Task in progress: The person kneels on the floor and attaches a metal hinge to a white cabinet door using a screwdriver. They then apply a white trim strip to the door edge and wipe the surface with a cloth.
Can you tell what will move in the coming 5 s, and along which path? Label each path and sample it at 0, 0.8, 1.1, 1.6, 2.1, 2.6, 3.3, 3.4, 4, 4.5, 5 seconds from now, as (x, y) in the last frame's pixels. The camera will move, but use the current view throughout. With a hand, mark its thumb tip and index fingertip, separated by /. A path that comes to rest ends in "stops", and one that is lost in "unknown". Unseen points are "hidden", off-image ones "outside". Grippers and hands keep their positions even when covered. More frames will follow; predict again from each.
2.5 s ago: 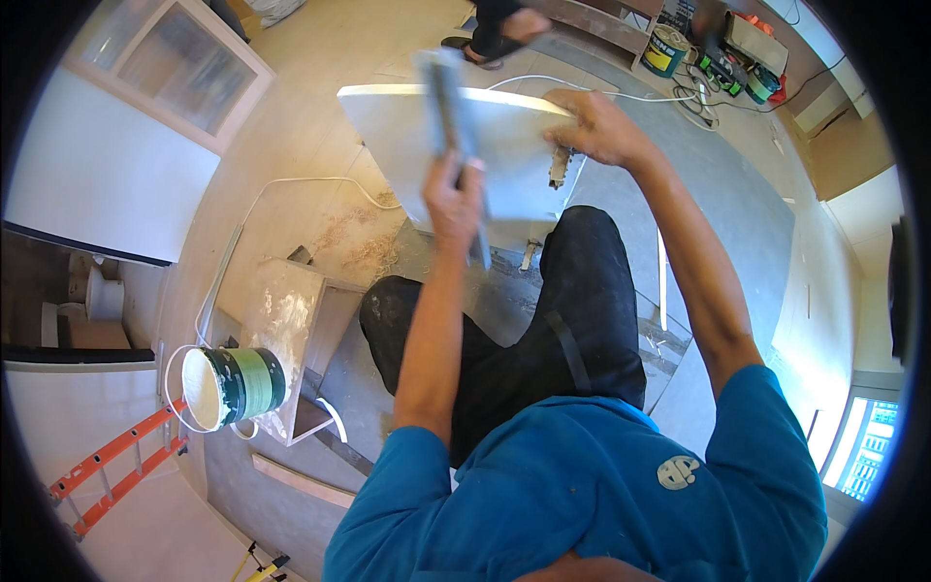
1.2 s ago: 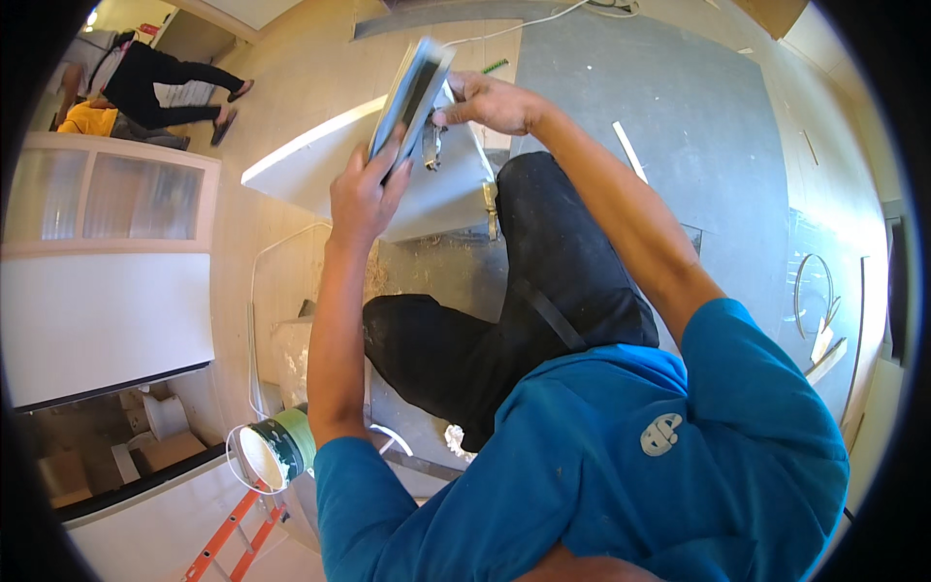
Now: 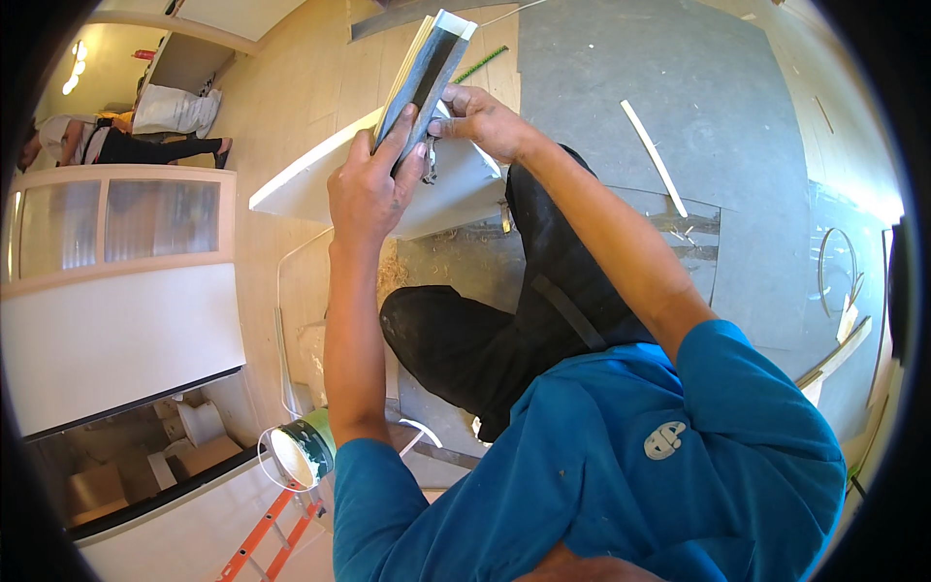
white cabinet door with hinges: (400, 178) (389, 174) (368, 186) (384, 186) (385, 185) (393, 169) (386, 164) (386, 157) (390, 144) stops
long gray sanding block: (417, 99) (336, 206) (425, 181) (446, 120) (461, 132) (458, 107) (485, 151) (455, 186) (441, 226) stops
left hand: (419, 152)/(410, 110) (354, 214)/(339, 195) (437, 177)/(440, 167) (464, 97)/(420, 96) (475, 114)/(437, 108) (473, 93)/(434, 94) (516, 157)/(479, 142) (492, 191)/(462, 175) (466, 231)/(442, 214) (457, 230)/(431, 216) (459, 228)/(433, 213)
right hand: (426, 135)/(409, 114) (430, 124)/(411, 99) (439, 137)/(415, 88) (456, 131)/(432, 113) (454, 133)/(427, 120) (455, 113)/(432, 102) (455, 113)/(417, 83) (451, 106)/(413, 59) (406, 55)/(416, 39) (427, 36)/(425, 31) (408, 54)/(417, 43)

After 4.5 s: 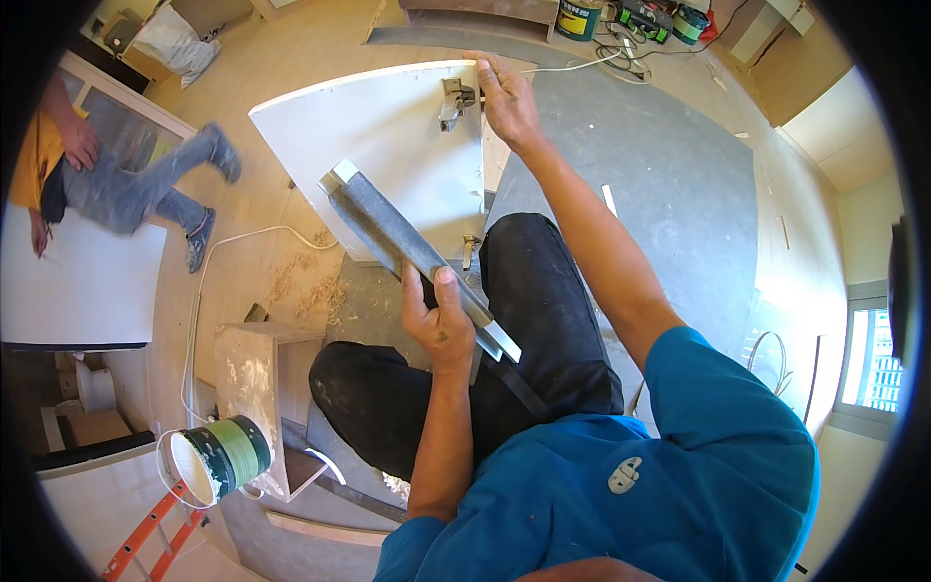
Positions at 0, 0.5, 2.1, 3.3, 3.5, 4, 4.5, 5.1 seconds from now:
white cabinet door with hinges: (390, 153) (389, 153) (402, 198) (395, 198) (384, 175) (369, 183) (380, 184) (383, 177)
long gray sanding block: (419, 259) (422, 256) (450, 86) (433, 98) (312, 159) (246, 203) (309, 149) (343, 194)
left hand: (444, 269)/(415, 246) (449, 268)/(419, 243) (433, 130)/(442, 95) (420, 146)/(415, 110) (341, 165)/(329, 138) (243, 189)/(244, 183) (314, 132)/(297, 123) (347, 179)/(343, 173)
right hand: (476, 62)/(471, 57) (452, 72)/(462, 65) (459, 116)/(456, 90) (462, 119)/(458, 91) (465, 115)/(458, 88) (473, 121)/(471, 89) (364, 132)/(333, 99) (370, 135)/(372, 104)

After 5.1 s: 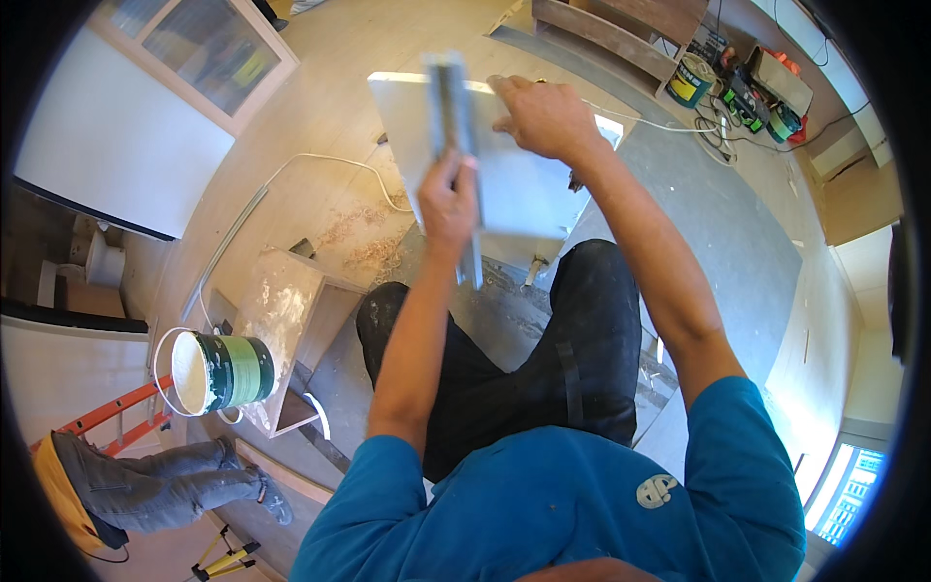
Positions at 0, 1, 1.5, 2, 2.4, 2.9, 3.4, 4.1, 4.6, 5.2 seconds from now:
white cabinet door with hinges: (498, 167) (494, 173) (491, 180) (469, 182) (469, 171) (493, 182) (425, 192) (352, 237) (319, 242) (316, 233)
long gray sanding block: (455, 167) (418, 140) (461, 197) (399, 239) (404, 234) (421, 210) (380, 200) (313, 254) (248, 280) (235, 265)
left hand: (466, 156)/(460, 148) (427, 121)/(431, 130) (471, 197)/(466, 192) (401, 226)/(398, 216) (404, 221)/(398, 212) (428, 214)/(422, 193) (347, 161)/(377, 163) (260, 208)/(295, 213) (216, 234)/(241, 238) (219, 227)/(212, 215)
right hand: (500, 125)/(509, 99) (495, 131)/(513, 105) (484, 128)/(504, 103) (372, 95)/(399, 86) (354, 78)/(383, 78) (607, 189)/(590, 147) (426, 149)/(434, 92) (315, 196)/(287, 131) (307, 211)/(268, 150) (302, 202)/(269, 142)

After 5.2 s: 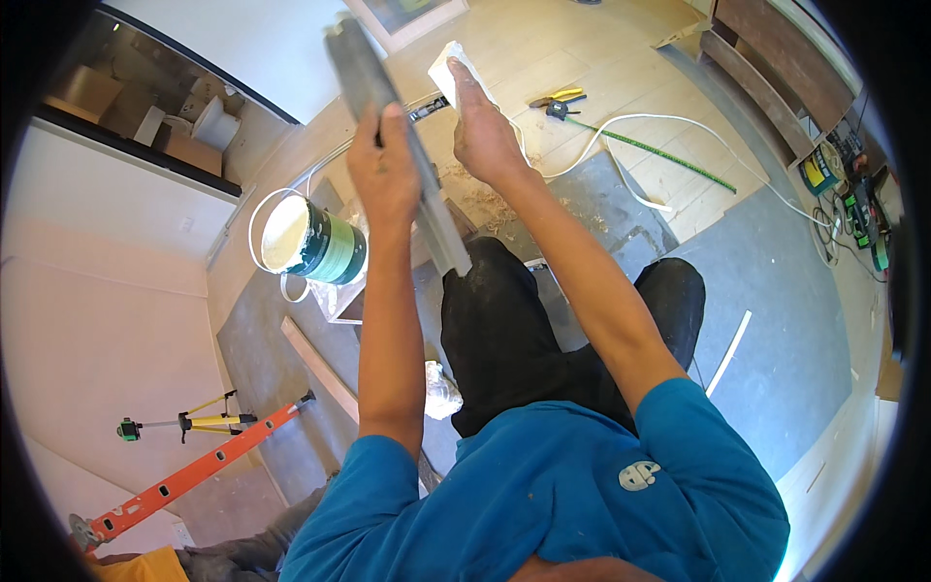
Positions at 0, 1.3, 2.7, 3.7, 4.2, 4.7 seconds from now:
white cabinet door with hinges: (473, 153) (484, 148) (537, 146) (585, 155) (637, 171) (658, 195)
long gray sanding block: (397, 145) (417, 163) (528, 183) (468, 169) (580, 147) (663, 144)
left hand: (399, 107)/(389, 97) (434, 130)/(417, 106) (500, 109)/(529, 130) (433, 119)/(473, 133) (590, 145)/(585, 125) (667, 169)/(666, 134)
right hand: (469, 123)/(459, 61) (478, 118)/(470, 54) (526, 102)/(536, 50) (613, 126)/(638, 73) (686, 195)/(713, 157) (704, 210)/(728, 176)

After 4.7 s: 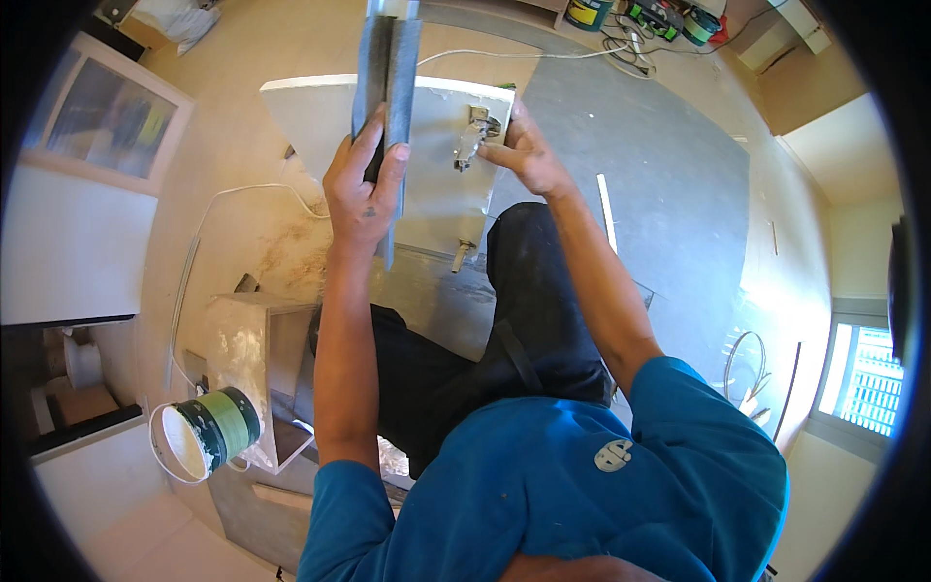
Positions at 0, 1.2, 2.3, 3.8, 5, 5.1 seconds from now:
white cabinet door with hinges: (422, 167) (355, 186) (377, 189) (351, 204) (373, 199) (367, 200)
long gray sanding block: (384, 124) (274, 195) (283, 161) (317, 244) (276, 184) (302, 187)
left hand: (403, 146)/(382, 111) (264, 165)/(274, 160) (255, 138)/(275, 128) (293, 225)/(305, 209) (283, 157)/(285, 152) (307, 165)/(310, 162)
right hand: (477, 144)/(480, 91) (360, 118)/(337, 94) (340, 131)/(347, 100) (292, 136)/(308, 116) (394, 151)/(382, 122) (390, 157)/(380, 132)

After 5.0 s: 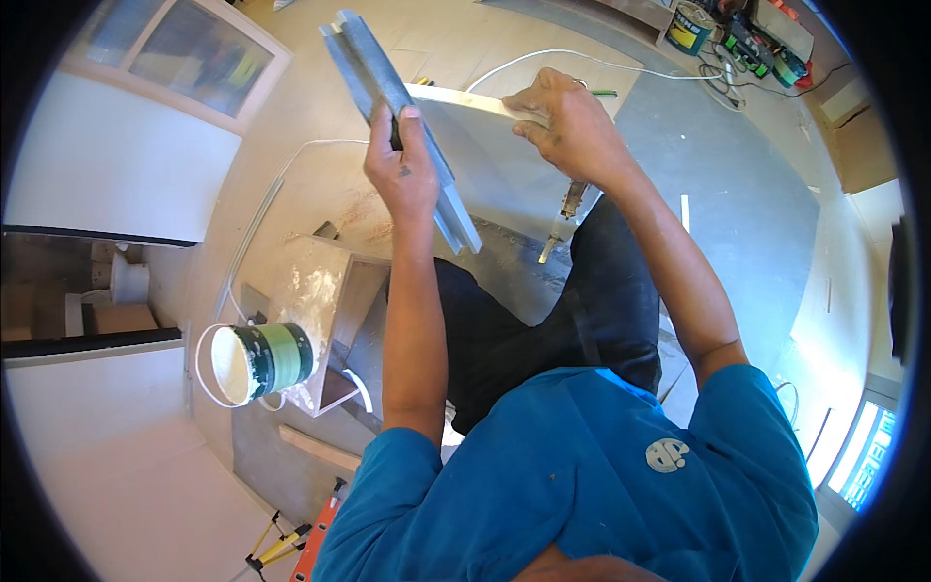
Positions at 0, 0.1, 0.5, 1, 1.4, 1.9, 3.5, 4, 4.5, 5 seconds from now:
white cabinet door with hinges: (495, 167) (489, 167) (466, 161) (526, 144) (507, 151) (485, 164) (500, 167) (506, 169) (485, 172) (465, 166)
long gray sanding block: (403, 134) (427, 142) (382, 210) (435, 243) (419, 235) stops
crumpled white cloth: (451, 429) (451, 429) (451, 429) (451, 429) (435, 414) (331, 369) (403, 97) (431, 99) (616, 164) (601, 153)
left hand: (417, 110)/(415, 107) (437, 123)/(437, 122) (368, 177)/(377, 175) (453, 233)/(441, 225) (462, 409)/(446, 419) (317, 384)/(320, 348) (405, 84)/(413, 80) (420, 74)/(413, 79) (597, 185)/(580, 146) (579, 134)/(566, 135)
right hand: (521, 128)/(513, 100) (516, 133)/(510, 109) (511, 102)/(510, 91) (573, 57)/(560, 36) (550, 60)/(537, 40) (565, 100)/(538, 71) (551, 139)/(572, 141) (553, 144)/(573, 143) (566, 204)/(564, 168) (564, 184)/(565, 159)

